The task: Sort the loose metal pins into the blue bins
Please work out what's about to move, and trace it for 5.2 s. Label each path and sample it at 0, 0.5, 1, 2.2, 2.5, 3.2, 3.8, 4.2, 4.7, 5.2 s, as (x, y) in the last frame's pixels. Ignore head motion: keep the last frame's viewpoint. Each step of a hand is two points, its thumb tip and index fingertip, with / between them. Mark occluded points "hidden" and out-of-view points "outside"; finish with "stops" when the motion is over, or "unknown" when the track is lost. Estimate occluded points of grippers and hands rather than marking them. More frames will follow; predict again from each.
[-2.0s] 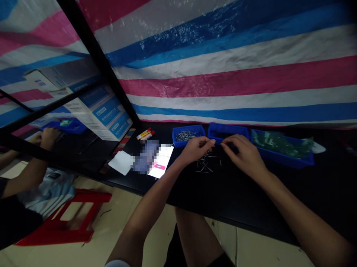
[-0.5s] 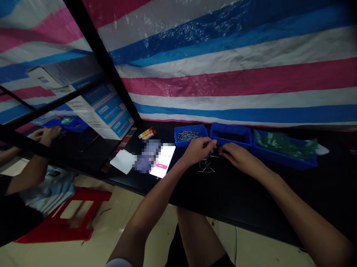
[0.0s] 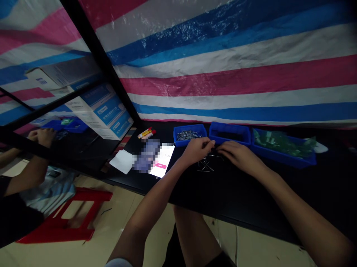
thin metal pin: hidden (217, 144) (218, 143) (224, 143) (236, 136) hidden hidden hidden hidden hidden
right hand: (220, 153)/(216, 154) (223, 147)/(219, 145) (223, 146)/(220, 144) (226, 144)/(225, 143) (238, 136)/(236, 136) (244, 135)/(243, 135) (245, 136)/(242, 136) (236, 140)/(230, 138) (229, 158)/(229, 159) (222, 151)/(222, 152)

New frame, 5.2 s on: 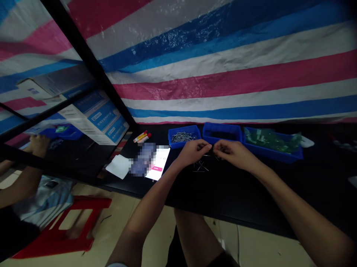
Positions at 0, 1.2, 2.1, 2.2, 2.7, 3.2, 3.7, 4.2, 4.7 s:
left hand: (212, 147)/(211, 149) (209, 144)/(208, 146) (190, 133)/(191, 131) (188, 133)/(189, 131) (185, 134)/(186, 132) (186, 133)/(187, 132) (187, 135)/(188, 135) (187, 133)/(188, 132) (213, 151)/(211, 149)
right hand: (214, 151)/(215, 152) (215, 145)/(214, 140) (214, 159)/(214, 160) (213, 159)/(215, 160) (213, 156)/(214, 159) (212, 155)/(213, 157) (212, 152)/(213, 154) (214, 149)/(214, 150) (215, 147)/(211, 146)

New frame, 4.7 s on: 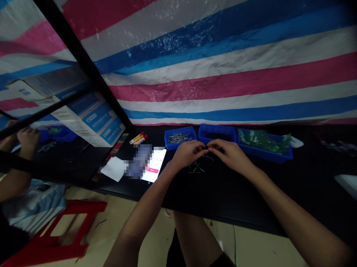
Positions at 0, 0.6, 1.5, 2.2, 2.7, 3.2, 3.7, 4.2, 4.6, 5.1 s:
thin metal pin: hidden hidden hidden hidden (201, 149) (206, 144) (206, 143) (206, 157) hidden hidden
left hand: (208, 152)/(207, 150) (200, 145)/(199, 143) (201, 146)/(202, 141) (199, 156)/(196, 153) (201, 151)/(198, 151) (203, 146)/(202, 145) (202, 144)/(201, 143) (183, 132)/(179, 132) (190, 137)/(190, 136) (193, 138)/(193, 138)
right hand: (210, 149)/(207, 147) (209, 151)/(205, 146) (211, 148)/(205, 144) (215, 143)/(211, 138) (210, 148)/(206, 144) (212, 146)/(208, 146) (213, 145)/(210, 143) (209, 159)/(216, 161) (214, 158)/(215, 159) (216, 156)/(217, 154)

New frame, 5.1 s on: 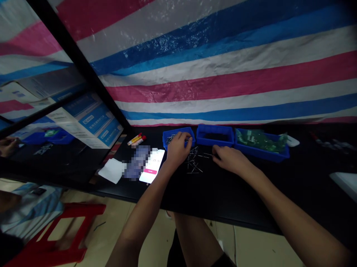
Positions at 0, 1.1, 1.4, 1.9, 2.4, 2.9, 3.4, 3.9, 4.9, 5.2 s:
thin metal pin: hidden hidden hidden hidden (203, 150) (200, 141) hidden hidden hidden hidden
left hand: (191, 139)/(192, 138) (197, 143)/(196, 143) (195, 141)/(194, 141) (181, 131)/(180, 130) (201, 147)/(197, 154) (196, 142)/(195, 141) (179, 132)/(171, 123) (191, 135)/(191, 133) (204, 146)/(203, 148) (202, 147)/(202, 148)
right hand: (214, 156)/(215, 154) (210, 149)/(210, 150) (209, 158)/(209, 158) (209, 158)/(210, 159) (209, 152)/(209, 154) (212, 144)/(211, 142) (208, 155)/(201, 152) (207, 153)/(204, 153) (209, 146)/(205, 143) (209, 146)/(207, 145)

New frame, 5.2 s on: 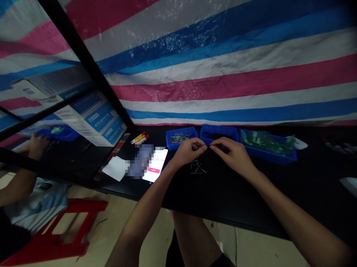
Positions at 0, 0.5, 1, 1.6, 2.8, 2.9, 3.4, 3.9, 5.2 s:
left hand: (206, 147)/(206, 148) (206, 144)/(206, 145) (207, 145)/(206, 148) (204, 143)/(204, 143) (205, 145)/(205, 147) (205, 145)/(205, 147) (209, 150)/(208, 151) (204, 142)/(203, 140) (208, 146)/(206, 149)
right hand: (213, 147)/(211, 146) (220, 142)/(218, 143) (223, 141)/(222, 140) (209, 161)/(210, 162) (212, 157)/(211, 159) (212, 155)/(210, 157) (211, 151)/(209, 152) (212, 149)/(209, 141) (214, 149)/(209, 146)

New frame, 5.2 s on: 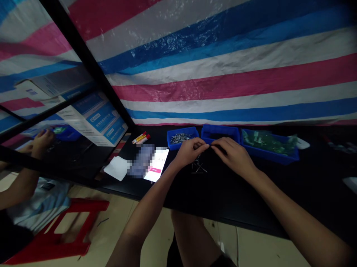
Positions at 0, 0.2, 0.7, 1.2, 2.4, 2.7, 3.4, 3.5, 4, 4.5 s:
left hand: (210, 146)/(207, 148) (209, 144)/(207, 145) (212, 150)/(209, 152) (207, 146)/(206, 150) (212, 149)/(211, 156) (212, 150)/(211, 153) (208, 145)/(207, 148) (207, 143)/(207, 147) stops
right hand: (215, 149)/(210, 146) (218, 146)/(214, 144) (228, 138)/(230, 136) (207, 161)/(207, 161) (212, 151)/(205, 146) (211, 152)/(206, 146) (214, 148)/(210, 148) (214, 148)/(211, 148) (214, 148)/(214, 149) (229, 137)/(227, 137)

